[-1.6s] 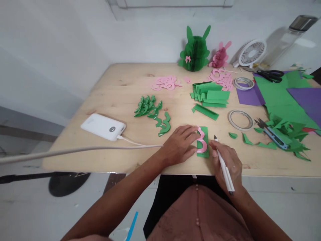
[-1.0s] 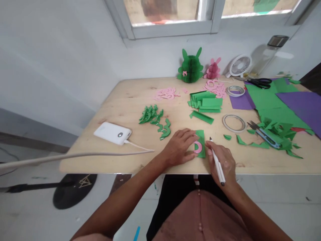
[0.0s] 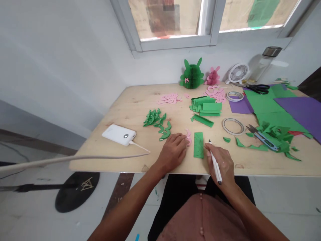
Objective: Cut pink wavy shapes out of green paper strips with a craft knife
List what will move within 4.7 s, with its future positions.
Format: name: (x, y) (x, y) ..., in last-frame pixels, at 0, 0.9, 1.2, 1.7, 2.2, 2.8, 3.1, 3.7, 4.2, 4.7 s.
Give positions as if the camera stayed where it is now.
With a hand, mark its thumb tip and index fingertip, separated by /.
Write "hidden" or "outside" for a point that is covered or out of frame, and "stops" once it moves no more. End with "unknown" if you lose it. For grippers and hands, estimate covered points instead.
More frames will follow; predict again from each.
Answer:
white marker pen: (215, 163) (211, 163) (207, 164) (205, 164) (206, 165) (206, 162) (204, 163) (207, 164) stops
left hand: (185, 149)/(190, 145) (193, 157)/(196, 148) (190, 155)/(195, 146) (190, 153)/(195, 145) (188, 150)/(193, 145) (186, 146)/(189, 142) (185, 144)/(187, 146) (187, 144)/(186, 146) (185, 142)/(184, 146) (185, 139)/(184, 143)
right hand: (208, 153)/(205, 145) (206, 154)/(200, 145) (204, 157)/(197, 148) stops

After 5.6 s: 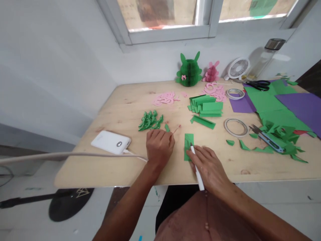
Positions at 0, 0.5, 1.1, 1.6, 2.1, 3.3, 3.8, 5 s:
white marker pen: (197, 168) (211, 149) (221, 149) (234, 150) (241, 152) (239, 155) (240, 157) (244, 158)
pink wavy paper template: (176, 130) (187, 133) (199, 136) (211, 135) (218, 131) (215, 137) (216, 140) (224, 138)
folded green paper strip: (189, 147) (181, 136) (182, 136) (177, 129) stops
folded green paper strip: (204, 122) (204, 122) (204, 122) (204, 122) (207, 123) (204, 145) (208, 142) (211, 141)
left hand: (172, 134)/(172, 139) (185, 140)/(186, 145) (195, 150)/(196, 147) (180, 139)/(182, 137) (203, 128)/(203, 127) (204, 158)/(208, 144) (210, 157)/(209, 150) (211, 148)/(210, 147)
right hand: (193, 162)/(185, 152) (198, 142)/(199, 134) (203, 140)/(208, 134) (215, 140)/(220, 133) (222, 138)/(229, 133) (219, 144)/(224, 136) (221, 146)/(225, 139) (228, 144)/(233, 139)

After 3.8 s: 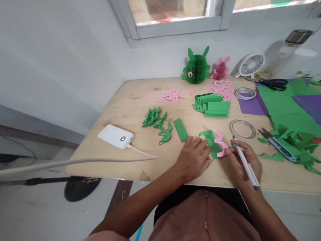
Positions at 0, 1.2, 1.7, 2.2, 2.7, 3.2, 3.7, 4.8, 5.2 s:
white marker pen: (245, 163) (250, 164) (257, 168) (257, 168) (263, 171) (249, 171) (247, 177) (246, 177) (240, 175)
pink wavy paper template: (220, 143) (229, 141) (235, 140) (236, 140) (242, 140) (226, 145) (224, 150) (223, 151) (219, 151)
folded green paper strip: (212, 144) (215, 143) (218, 148) (216, 148) (222, 137) (209, 151) stops
left hand: (212, 160)/(211, 152) (214, 150)/(213, 149) (218, 143)/(217, 143) (218, 138)/(220, 142) (213, 139)/(218, 136) (200, 150)/(204, 151) (209, 165)/(211, 157) (209, 159)/(211, 153) (207, 160)/(210, 153)
right hand: (225, 149)/(231, 142) (233, 148)/(239, 143) (237, 149)/(246, 142) (239, 149)/(248, 142) (244, 150)/(256, 144) (230, 154)/(237, 146) (229, 158)/(234, 152) (227, 158)/(233, 153) (224, 158)/(228, 152)

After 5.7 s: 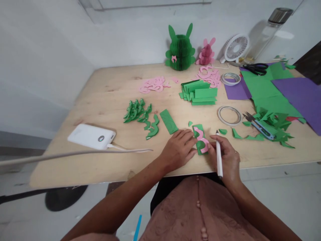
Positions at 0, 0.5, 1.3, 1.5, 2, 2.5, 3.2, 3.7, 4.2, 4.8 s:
white marker pen: (219, 155) (216, 155) (214, 155) (212, 156) (209, 157) stops
right hand: (208, 144)/(209, 139) (208, 148)/(208, 140) (208, 150)/(206, 139) (207, 152)/(204, 139) (209, 152)/(202, 141) (208, 152)/(202, 142) (206, 150)/(202, 141) (207, 151)/(203, 143) (207, 150)/(203, 143) (205, 152)/(200, 141)

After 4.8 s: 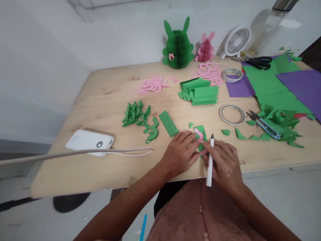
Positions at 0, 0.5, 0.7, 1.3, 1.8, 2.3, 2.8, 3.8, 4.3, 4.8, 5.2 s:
white marker pen: (211, 161) (209, 150) (207, 150) stops
left hand: (201, 153)/(201, 144) (201, 153)/(200, 145) (201, 153)/(200, 145) (200, 153)/(200, 141) (194, 147)/(197, 143) stops
right hand: (208, 155)/(202, 144) (207, 145)/(199, 132) (206, 145)/(198, 132) stops

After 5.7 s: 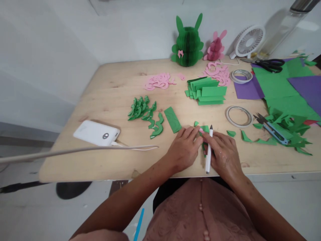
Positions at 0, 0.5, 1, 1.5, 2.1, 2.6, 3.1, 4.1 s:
white marker pen: (209, 150) (209, 150) (209, 150) (209, 150) (209, 150) (209, 150) (209, 150) (233, 135)
right hand: (208, 145)/(201, 131) (208, 146)/(202, 131) (208, 145)/(202, 131) (208, 144)/(201, 132) (208, 145)/(201, 132) (208, 145)/(200, 131) (208, 145)/(201, 130) (214, 129)/(208, 126)

